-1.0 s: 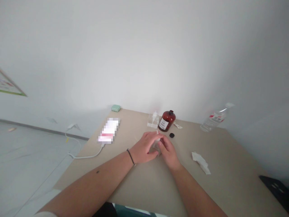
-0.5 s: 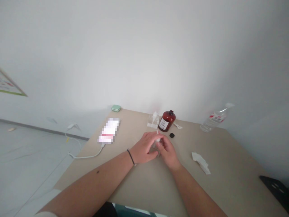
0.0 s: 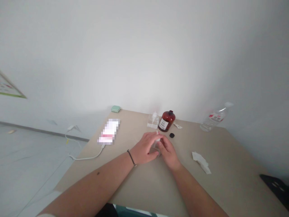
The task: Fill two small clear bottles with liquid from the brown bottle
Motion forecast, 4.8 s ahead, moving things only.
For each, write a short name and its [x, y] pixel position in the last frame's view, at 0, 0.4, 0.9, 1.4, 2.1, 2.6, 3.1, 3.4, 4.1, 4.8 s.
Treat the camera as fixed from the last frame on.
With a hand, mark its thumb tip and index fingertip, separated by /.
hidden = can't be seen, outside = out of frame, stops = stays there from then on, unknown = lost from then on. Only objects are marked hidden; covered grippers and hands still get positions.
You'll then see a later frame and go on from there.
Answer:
white pump cap: [158, 139] [158, 139] [158, 140] [165, 134] [162, 130] [186, 126] [179, 131] [177, 132] [175, 131] [173, 131]
left hand: [156, 152]/[163, 137] [156, 152]/[163, 137] [157, 153]/[164, 137] [159, 154]/[152, 127] stops
right hand: [159, 140]/[156, 135] [158, 141]/[155, 136] [155, 143]/[155, 136] [162, 136]/[162, 130] [161, 133]/[161, 127] [182, 128]/[184, 124] [180, 134]/[178, 128] [181, 135]/[176, 128] [161, 111]/[157, 110] [168, 116]/[174, 109]

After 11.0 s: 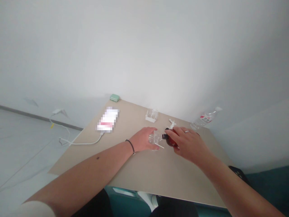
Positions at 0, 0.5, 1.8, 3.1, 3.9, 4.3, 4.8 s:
brown bottle with white label: [174, 139] [174, 139] [175, 138] [176, 138] [174, 140] [179, 124] [166, 116]
right hand: [176, 143]/[166, 133] [177, 142]/[167, 133] [175, 141]/[166, 133] [175, 140]/[165, 132] [174, 146]/[168, 131] [175, 122]/[185, 113] [163, 116]/[172, 109]

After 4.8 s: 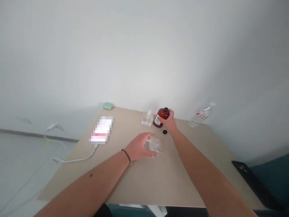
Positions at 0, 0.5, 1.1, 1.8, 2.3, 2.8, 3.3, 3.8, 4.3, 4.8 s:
small clear square bottle: [154, 145] [153, 145] [152, 143] [151, 141] [151, 141] [151, 141] [151, 141] [152, 141] [148, 142] [151, 142]
crumpled white tissue: [189, 154] [189, 154] [189, 152] [190, 152] [188, 152] [187, 151] [162, 134] [152, 133] [148, 135] [167, 133]
left hand: [156, 155]/[153, 134] [156, 154]/[153, 135] [153, 153]/[150, 136] [151, 148]/[145, 127] [152, 148]/[146, 127] [151, 148]/[147, 128] [152, 149]/[147, 128] [153, 150]/[147, 130] stops
right hand: [158, 118]/[167, 109] [181, 129]/[181, 126] [190, 155]/[190, 149] [190, 155]/[190, 149] [184, 137]/[180, 133] [188, 153]/[185, 147] [163, 134]/[159, 135] [156, 132]/[154, 136] [153, 143]/[155, 143] [169, 139]/[166, 139]

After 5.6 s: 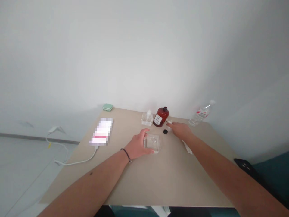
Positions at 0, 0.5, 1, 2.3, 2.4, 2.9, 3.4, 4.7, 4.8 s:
white pump cap: [172, 126] [178, 124] [155, 136] [152, 136] stops
left hand: [154, 152]/[149, 131] [154, 152]/[149, 130] [154, 152]/[149, 129] [153, 148]/[155, 133] [153, 148]/[155, 133] [154, 149]/[155, 133] [156, 137]/[155, 134] stops
right hand: [173, 127]/[167, 126] [173, 125]/[173, 125] [153, 139]/[153, 137] [161, 132]/[156, 134] [160, 132]/[154, 132] [158, 137]/[153, 134] [156, 138]/[151, 135] stops

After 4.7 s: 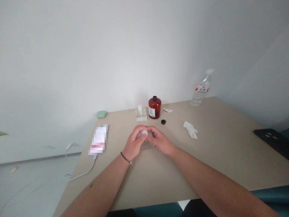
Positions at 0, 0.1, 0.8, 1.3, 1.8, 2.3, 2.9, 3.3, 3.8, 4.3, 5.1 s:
left hand: [146, 133]/[148, 129] [146, 133]/[148, 129] [146, 133]/[148, 130] [146, 134]/[148, 130] [146, 134]/[148, 130] [146, 134]/[148, 130] [146, 134]/[148, 130] [146, 134]/[148, 130] [147, 134]/[148, 130] [147, 134]/[144, 124] [146, 134]/[149, 132]

